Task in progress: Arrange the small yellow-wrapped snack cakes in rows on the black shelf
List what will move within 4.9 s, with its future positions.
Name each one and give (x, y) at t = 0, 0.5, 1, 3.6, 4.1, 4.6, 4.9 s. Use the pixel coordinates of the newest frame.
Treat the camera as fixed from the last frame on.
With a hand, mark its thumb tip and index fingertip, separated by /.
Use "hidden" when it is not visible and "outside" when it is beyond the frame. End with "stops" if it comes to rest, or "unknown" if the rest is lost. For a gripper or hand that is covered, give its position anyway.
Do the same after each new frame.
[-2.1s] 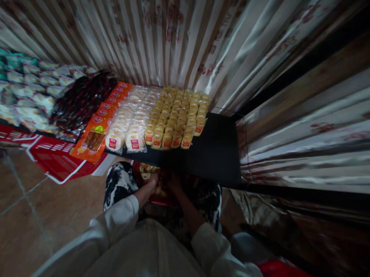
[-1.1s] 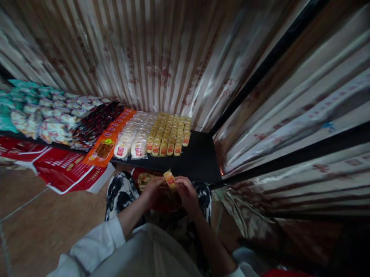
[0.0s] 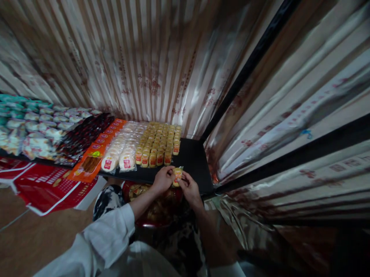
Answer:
small yellow-wrapped snack cake: (177, 175) (181, 155) (177, 152) stops
left hand: (175, 177)/(175, 169) (182, 166)/(182, 159) (182, 160)/(178, 155) unknown
right hand: (177, 178)/(178, 171) (181, 157)/(183, 154) (178, 153)/(179, 150) (160, 200)/(156, 198) (155, 200)/(151, 196) (154, 197)/(152, 196) (151, 197)/(152, 191)

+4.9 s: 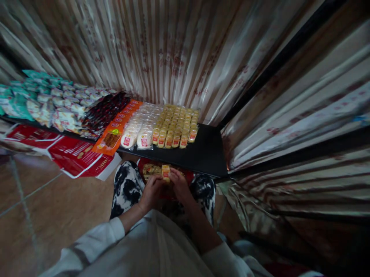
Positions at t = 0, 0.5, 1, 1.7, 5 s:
small yellow-wrapped snack cake: (166, 173) (186, 165) (199, 141) (195, 137) (193, 139)
left hand: (161, 185)/(165, 182) (178, 177)/(186, 172) (193, 160)/(197, 148) (193, 154)/(196, 143) (166, 176)/(168, 177)
right hand: (169, 174)/(169, 169) (187, 168)/(188, 162) (198, 146)/(199, 142) (195, 142)/(198, 138) unknown

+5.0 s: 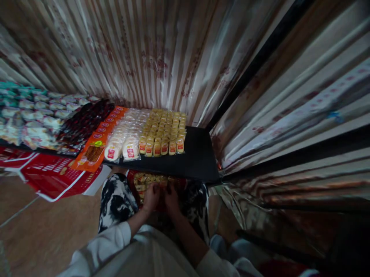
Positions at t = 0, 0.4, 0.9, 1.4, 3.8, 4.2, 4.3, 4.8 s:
small yellow-wrapped snack cake: (163, 184) (169, 176) (184, 151) (181, 148) stops
left hand: (157, 186)/(159, 186) (164, 185)/(166, 179) (180, 162)/(181, 153) (179, 161)/(182, 153) unknown

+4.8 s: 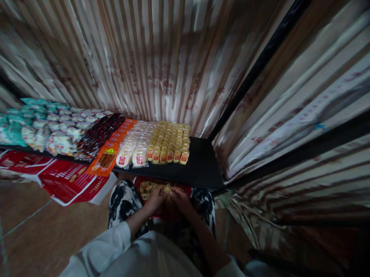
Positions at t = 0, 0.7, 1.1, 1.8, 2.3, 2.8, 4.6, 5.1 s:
small yellow-wrapped snack cake: (167, 190) (177, 181) (179, 180) (178, 181) (185, 175) (200, 169) hidden (192, 132)
left hand: (167, 192)/(167, 189) (175, 189)/(174, 187) (174, 185)/(174, 179) (172, 178)/(178, 173) (181, 181)/(182, 177) (197, 177)/(199, 170) unknown
right hand: (169, 192)/(168, 189) (181, 182)/(180, 179) (185, 184)/(183, 177) (189, 181)/(185, 177) (195, 177)/(192, 175) (201, 169)/(201, 168) unknown

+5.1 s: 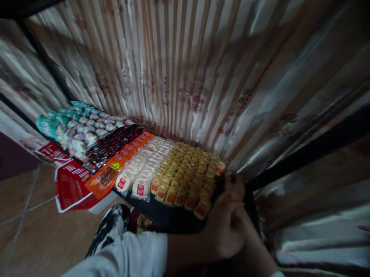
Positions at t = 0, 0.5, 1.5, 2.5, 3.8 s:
left hand: (224, 216)/(235, 205) (115, 203)/(117, 192) (122, 191)/(123, 182) (123, 193)/(124, 182) (127, 196)/(121, 182)
right hand: (228, 172)/(230, 171) (149, 208)/(149, 199) (138, 202)/(138, 191) (138, 203)/(136, 191) (156, 261)/(151, 245)

